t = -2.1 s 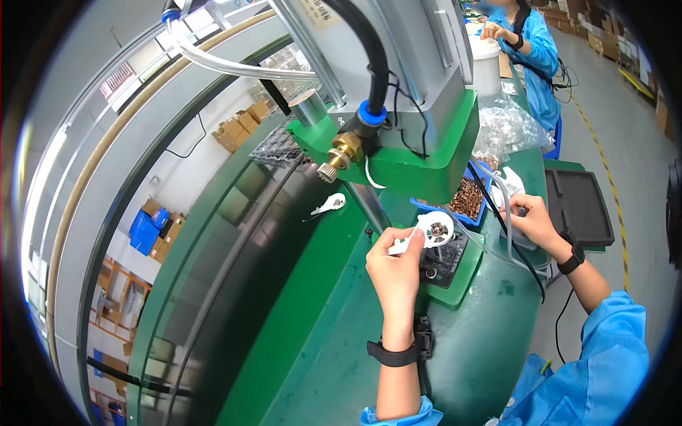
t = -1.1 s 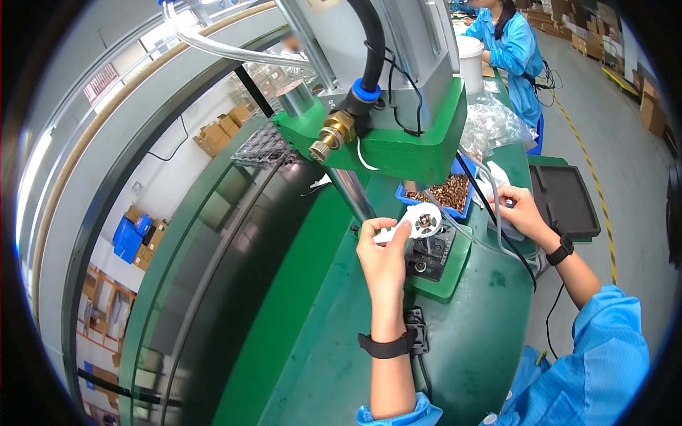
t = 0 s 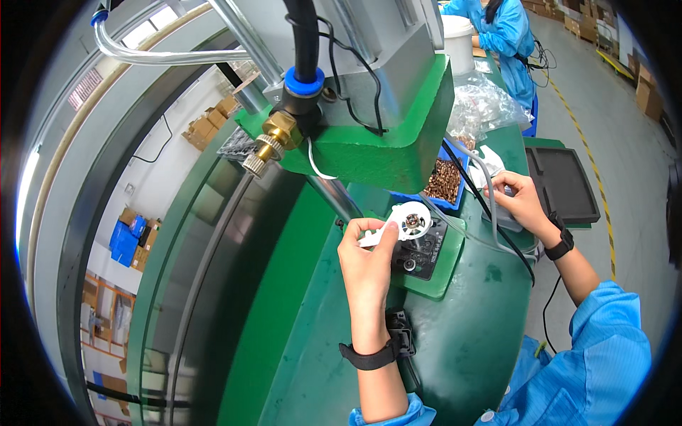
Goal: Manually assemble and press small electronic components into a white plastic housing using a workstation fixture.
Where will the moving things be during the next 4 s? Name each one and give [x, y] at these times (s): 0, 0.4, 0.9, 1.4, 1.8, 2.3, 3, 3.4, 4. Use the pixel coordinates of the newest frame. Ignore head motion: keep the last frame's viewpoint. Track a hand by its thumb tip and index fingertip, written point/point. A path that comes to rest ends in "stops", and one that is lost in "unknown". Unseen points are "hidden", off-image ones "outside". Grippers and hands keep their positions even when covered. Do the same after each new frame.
left hand: [394, 221]/[384, 226] [384, 217]/[385, 225] [387, 220]/[384, 233] [387, 220]/[385, 230] [388, 219]/[384, 228] [388, 217]/[386, 226] [376, 222]/[386, 226] [378, 221]/[386, 222] [372, 215]/[386, 214]
right hand: [489, 195]/[488, 191] [475, 182]/[473, 176] [418, 214]/[412, 209] [416, 219]/[412, 218] [422, 224]/[410, 215] [476, 180]/[471, 154] [459, 178]/[454, 166] [437, 188]/[433, 173] [434, 179]/[436, 166]

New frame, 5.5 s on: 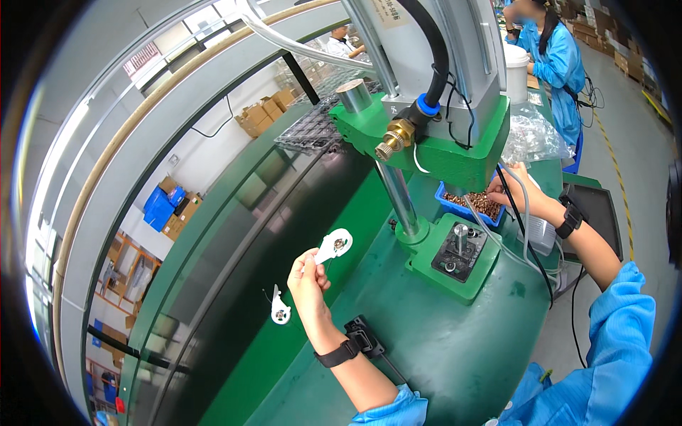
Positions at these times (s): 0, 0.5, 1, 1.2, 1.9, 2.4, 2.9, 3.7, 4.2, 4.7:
white plastic housing: [335, 245] [398, 235] [455, 222] [459, 221] [460, 223] [462, 222] [461, 223] [459, 231] [461, 228] [454, 225]
left hand: [309, 253]/[317, 251] [367, 235]/[375, 236] [426, 219]/[433, 223] [428, 221]/[435, 225] [436, 235]/[433, 238] [467, 231]/[446, 211] [464, 241]/[444, 216] [461, 245]/[443, 240] [459, 246]/[442, 239] [449, 235]/[439, 234]
right hand: [487, 198]/[490, 193] [501, 201]/[513, 195] [507, 199]/[511, 195] [510, 199]/[512, 196] [517, 197]/[520, 195] [518, 196]/[520, 193] unknown

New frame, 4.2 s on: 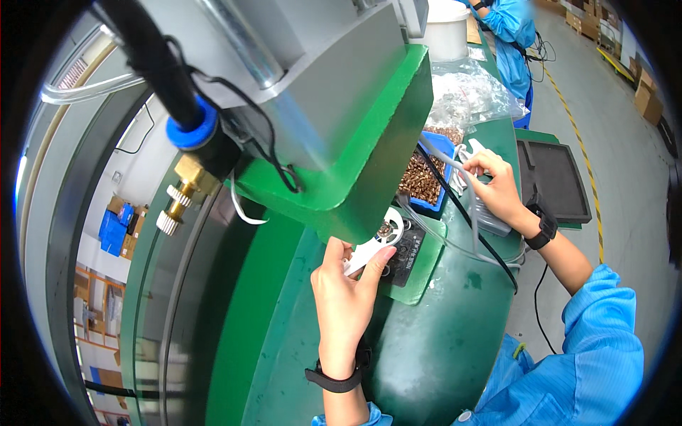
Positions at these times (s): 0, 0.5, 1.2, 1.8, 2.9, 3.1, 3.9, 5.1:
white plastic housing: [378, 241] [366, 242] [198, 232] [198, 232] hidden hidden hidden hidden
white plastic housing: [196, 353] [196, 353] [196, 353] [173, 268] [362, 282] [374, 258] [349, 284] [331, 299]
left hand: [387, 250]/[366, 243] [371, 241]/[360, 239] [288, 174]/[281, 164] [321, 221]/[306, 217] [404, 241]/[367, 218] [402, 243]/[366, 227] [395, 248]/[361, 245] [398, 247]/[365, 245]
right hand: [462, 175]/[467, 171] [460, 171]/[464, 166] [489, 172]/[488, 164] [500, 160]/[500, 155] [461, 173]/[460, 170] [462, 172]/[462, 171] [462, 174]/[459, 168] [391, 231]/[383, 226]

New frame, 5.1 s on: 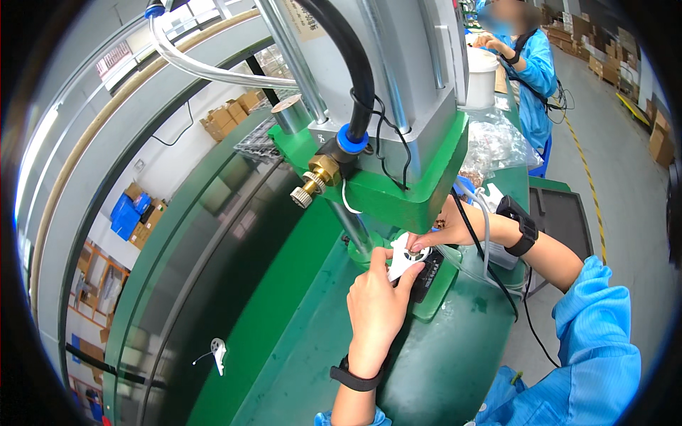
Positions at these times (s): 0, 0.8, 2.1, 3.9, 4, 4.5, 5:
white plastic housing: [406, 257] [409, 256] [299, 249] hidden hidden hidden hidden
white plastic housing: [218, 353] [218, 353] [218, 353] [408, 255] [408, 258] [404, 267] [406, 257]
left hand: [420, 265]/[392, 261] [423, 262]/[394, 258] [277, 280]/[256, 271] [419, 265]/[388, 242] [419, 268]/[382, 245] [414, 273]/[387, 256] [418, 265]/[389, 251]
right hand: [417, 250]/[409, 247] [477, 204]/[475, 189] [453, 214]/[449, 198] [485, 219]/[483, 213] [480, 221]/[478, 215] [480, 225]/[479, 220] [471, 211]/[465, 206]

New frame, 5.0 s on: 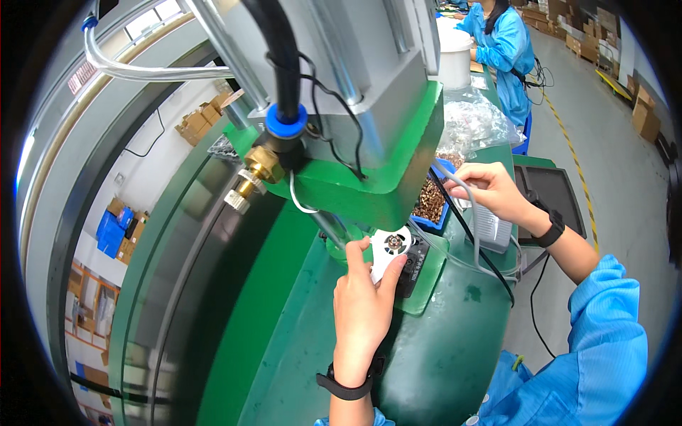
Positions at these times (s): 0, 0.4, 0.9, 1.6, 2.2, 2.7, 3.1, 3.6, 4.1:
white plastic housing: [390, 248] [392, 250] [391, 248] [389, 252] [395, 242] [273, 259] [239, 280] stops
white plastic housing: [195, 414] [195, 414] [195, 414] [195, 414] [195, 414] [195, 414] [195, 414] [211, 392] [382, 249]
left hand: [402, 257]/[370, 245] [402, 256]/[371, 245] [397, 260]/[366, 247] [402, 257]/[367, 245] [404, 253]/[372, 237] [269, 294]/[236, 289] [221, 341]/[197, 342] [216, 380]/[206, 388] [405, 245]/[367, 221]
right hand: [456, 194]/[449, 189] [403, 240]/[395, 236] [421, 201]/[402, 184] [461, 198]/[454, 185] [416, 202]/[418, 191] [445, 187]/[441, 180] [441, 187]/[439, 180] [474, 199]/[471, 193] [489, 208]/[487, 204]

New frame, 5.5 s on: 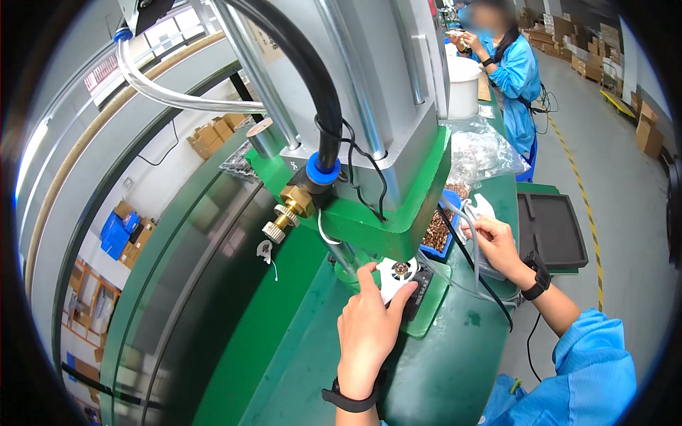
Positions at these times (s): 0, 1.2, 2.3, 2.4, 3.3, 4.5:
white plastic housing: [397, 274] [398, 269] [402, 267] [402, 266] [407, 251] [260, 295]
white plastic housing: outside outside outside outside outside [206, 383]
left hand: [412, 286]/[374, 271] [409, 281]/[378, 268] [413, 281]/[378, 269] [413, 280]/[379, 268] [375, 266]/[376, 251] [207, 389]/[198, 380]
right hand: [468, 234]/[465, 227] [415, 252]/[407, 246] [470, 225]/[462, 208] [469, 224]/[462, 207] [422, 231]/[419, 224] [442, 223]/[437, 212]

